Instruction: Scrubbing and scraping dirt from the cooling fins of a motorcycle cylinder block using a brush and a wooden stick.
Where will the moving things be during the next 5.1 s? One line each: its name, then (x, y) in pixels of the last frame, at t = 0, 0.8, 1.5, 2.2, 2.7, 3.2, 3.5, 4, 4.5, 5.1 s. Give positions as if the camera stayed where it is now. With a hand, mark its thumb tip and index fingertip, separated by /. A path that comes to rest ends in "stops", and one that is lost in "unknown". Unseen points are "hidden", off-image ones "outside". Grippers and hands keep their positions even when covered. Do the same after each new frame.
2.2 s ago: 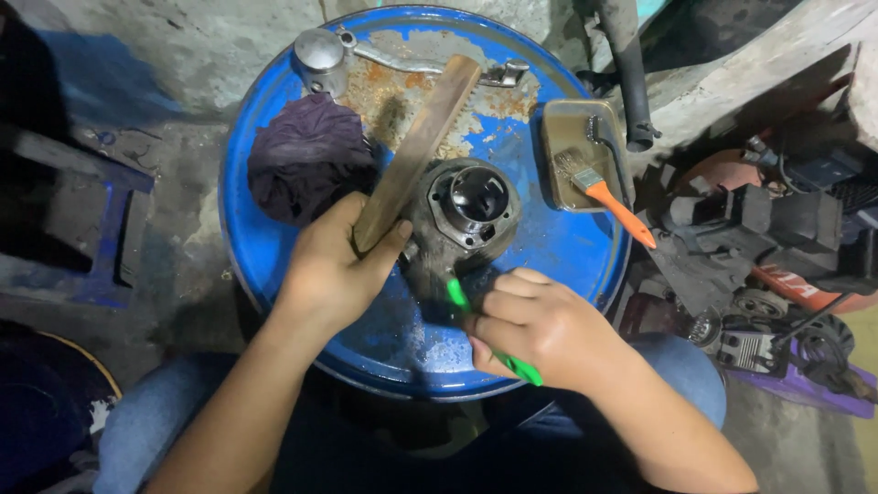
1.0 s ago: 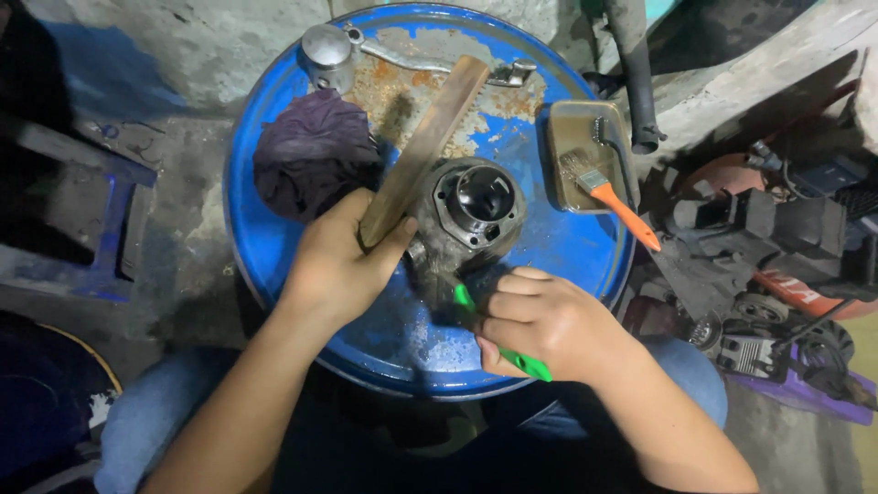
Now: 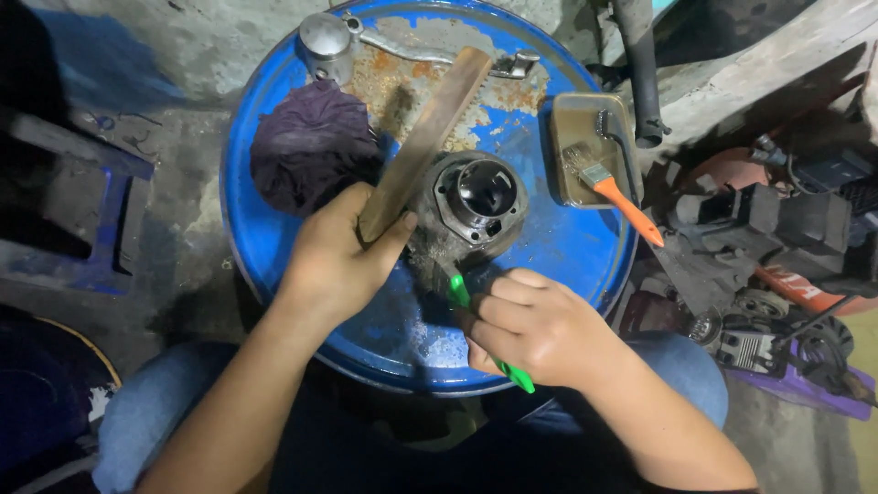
green-handled paintbrush: (471, 310) (471, 308) (470, 313) (509, 311) (595, 210) (594, 201) (580, 199) (580, 212) (580, 223) (560, 209)
long wooden wire brush: (425, 145) (427, 151) (425, 151) (418, 150) (422, 160) (424, 157) (428, 161) (432, 164) (432, 167) (439, 168)
left hand: (407, 213)/(388, 227) (408, 213)/(389, 235) (407, 215)/(389, 231) (403, 218)/(377, 233) (404, 221)/(386, 235) (402, 220)/(389, 234) (407, 221)/(394, 239) stops
right hand: (466, 326)/(485, 335) (463, 326)/(485, 335) (465, 334)/(493, 346) (502, 339)/(527, 342) (604, 192)/(597, 216) (616, 183)/(607, 201) (594, 183)/(587, 201) (595, 198)/(594, 225) (589, 209)/(589, 241) (568, 211)/(546, 216)

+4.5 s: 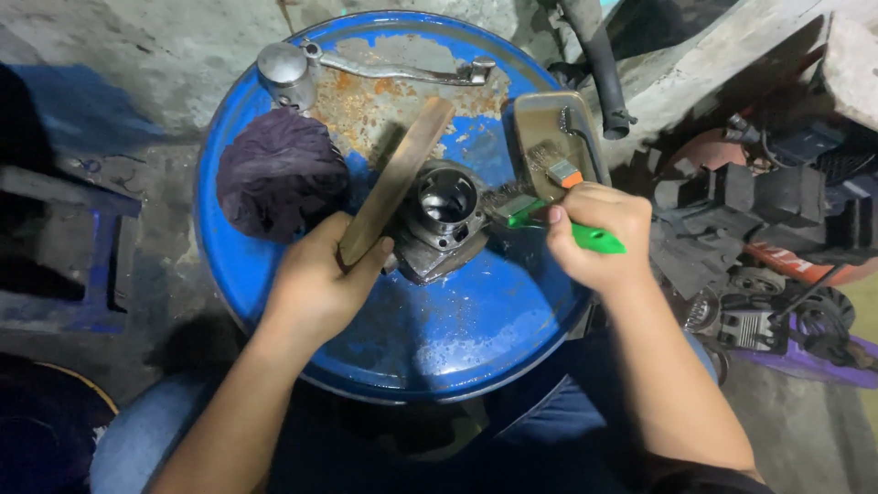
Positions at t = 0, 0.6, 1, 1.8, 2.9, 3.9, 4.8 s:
green-handled paintbrush: (546, 221) (522, 210) (530, 211) (512, 150) (420, 159) (492, 148) (553, 178)
long wooden wire brush: (395, 181) (403, 181) (404, 185) (378, 159) (335, 131) (353, 150) (430, 143)
left hand: (382, 237)/(370, 256) (385, 239)/(371, 257) (392, 241)/(373, 259) (363, 223)/(356, 234) (334, 207)/(320, 222) (347, 217)/(338, 229) (402, 231)/(363, 261)
right hand: (552, 206)/(557, 237) (528, 210)/(510, 218) (542, 207)/(534, 229) (532, 120)/(531, 160) (418, 123)/(427, 167) (491, 114)/(533, 147) (544, 191)/(539, 168)

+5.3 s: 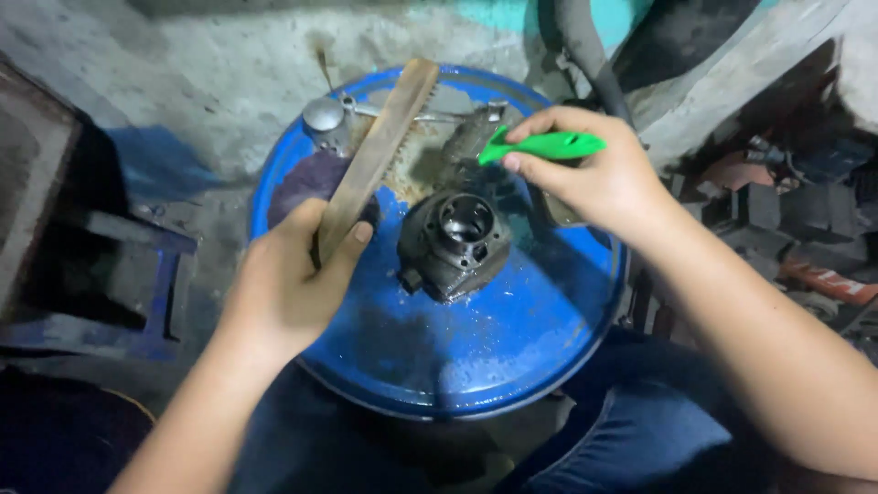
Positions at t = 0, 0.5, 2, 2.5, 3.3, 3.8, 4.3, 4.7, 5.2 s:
green-handled paintbrush: (519, 147) (478, 129) (404, 227) (428, 203) (454, 265) (477, 270) (432, 257) (472, 276) (486, 262)
long wooden wire brush: (377, 159) (358, 132) (383, 153) (387, 159) (374, 168) (390, 164) (389, 164) (380, 162) (393, 167)
left hand: (360, 228)/(328, 259) (357, 198)/(343, 223) (375, 198)/(370, 205) (384, 200)/(372, 200) (367, 207)/(361, 209) (383, 210)/(374, 208) (383, 214)/(375, 211) (376, 208)/(373, 209) (388, 212)/(382, 213)
right hand: (506, 162)/(514, 145) (477, 117)/(478, 108) (394, 220)/(404, 208) (426, 194)/(438, 180) (438, 274)/(448, 269) (466, 278)/(476, 276) (427, 267)/(429, 254) (468, 289)/(476, 280) (482, 267)/(486, 263)

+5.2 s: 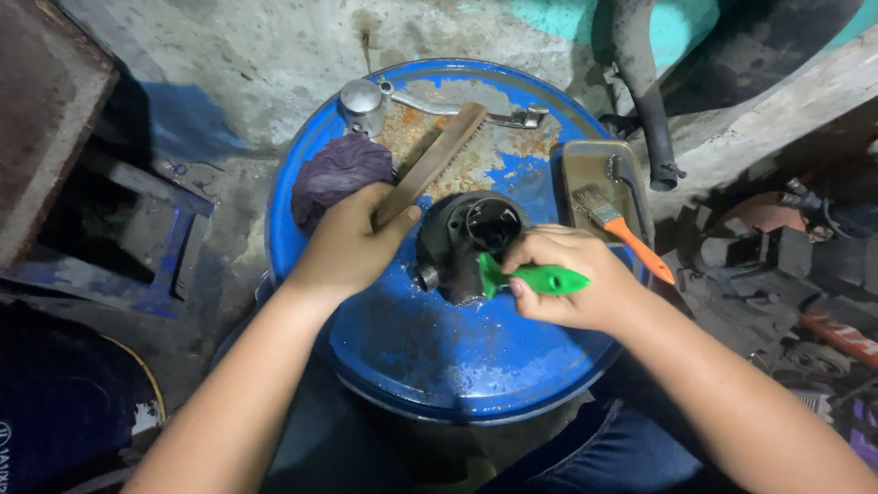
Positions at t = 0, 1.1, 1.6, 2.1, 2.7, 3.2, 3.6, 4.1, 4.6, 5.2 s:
green-handled paintbrush: (512, 277) (467, 228) (492, 245) (484, 244) (510, 255) (526, 262) (532, 264) stops
long wooden wire brush: (429, 165) (432, 167) (424, 164) (428, 165) (432, 169) (436, 176) (444, 188) (429, 248) (428, 324) (445, 329)
left hand: (417, 210)/(410, 210) (422, 218)/(411, 208) (408, 212)/(401, 216) (412, 215)/(406, 220) (417, 220)/(410, 217) (419, 225)/(415, 219) (431, 233)/(423, 219) (424, 298)/(408, 243) (429, 396)/(403, 326) (468, 405)/(417, 330)
right hand: (507, 282)/(511, 278) (457, 231)/(471, 229) (482, 221)/(502, 247) (476, 232)/(493, 248) (506, 235)/(531, 266) (528, 239)/(547, 269) (534, 247)/(555, 269) (536, 252)/(553, 272) (534, 251)/(553, 269) (535, 258)/(551, 274)

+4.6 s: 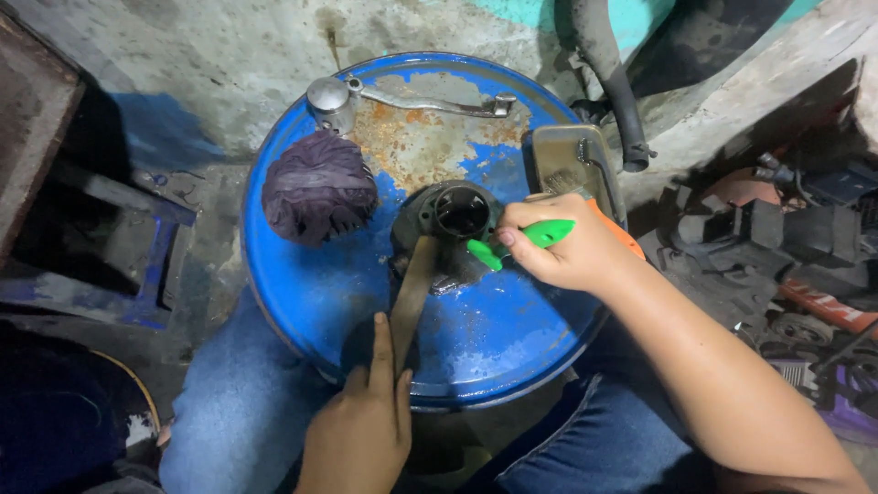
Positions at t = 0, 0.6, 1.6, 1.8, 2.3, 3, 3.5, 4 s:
long wooden wire brush: (407, 313) (424, 317) (431, 295) (437, 316) (438, 312) (437, 308) stops
left hand: (412, 383)/(383, 317) (449, 390)/(397, 320) (463, 355)/(410, 295) (469, 377)/(414, 316) (469, 373)/(414, 313) (469, 371)/(417, 309) (469, 365)/(418, 306) (462, 363)/(411, 304)
right hand: (501, 233)/(523, 250) (503, 240)/(521, 255) (496, 233)/(498, 249) (495, 235)/(496, 251) (497, 229)/(498, 246) (497, 228)/(497, 243) (498, 229)/(494, 242) (527, 214)/(516, 236)

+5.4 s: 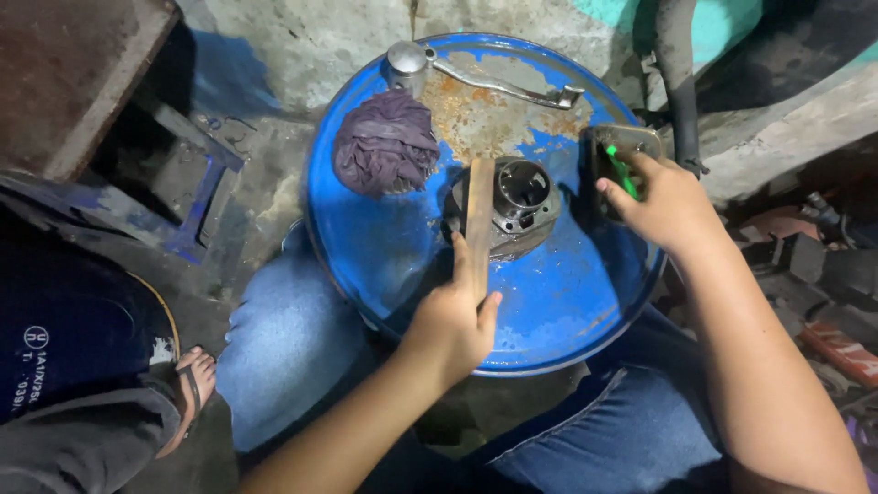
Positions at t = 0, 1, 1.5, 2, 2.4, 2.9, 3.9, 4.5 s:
long wooden wire brush: (476, 237) (482, 253) (484, 245) (487, 246) (484, 232) (484, 232) (492, 253) (490, 236)
left hand: (496, 296)/(457, 235) (507, 315)/(469, 257) (507, 311)/(469, 246) (457, 313)/(483, 293) (457, 235)/(484, 195) (452, 243)/(481, 190) (460, 261)/(487, 203) (447, 244)/(471, 167)
right hand: (601, 183)/(620, 151) (489, 268)/(479, 227) (489, 269)/(483, 227) (479, 290)/(486, 208) (483, 284)/(486, 211) (479, 266)/(486, 216) (490, 299)/(494, 244) (483, 271)/(485, 220)

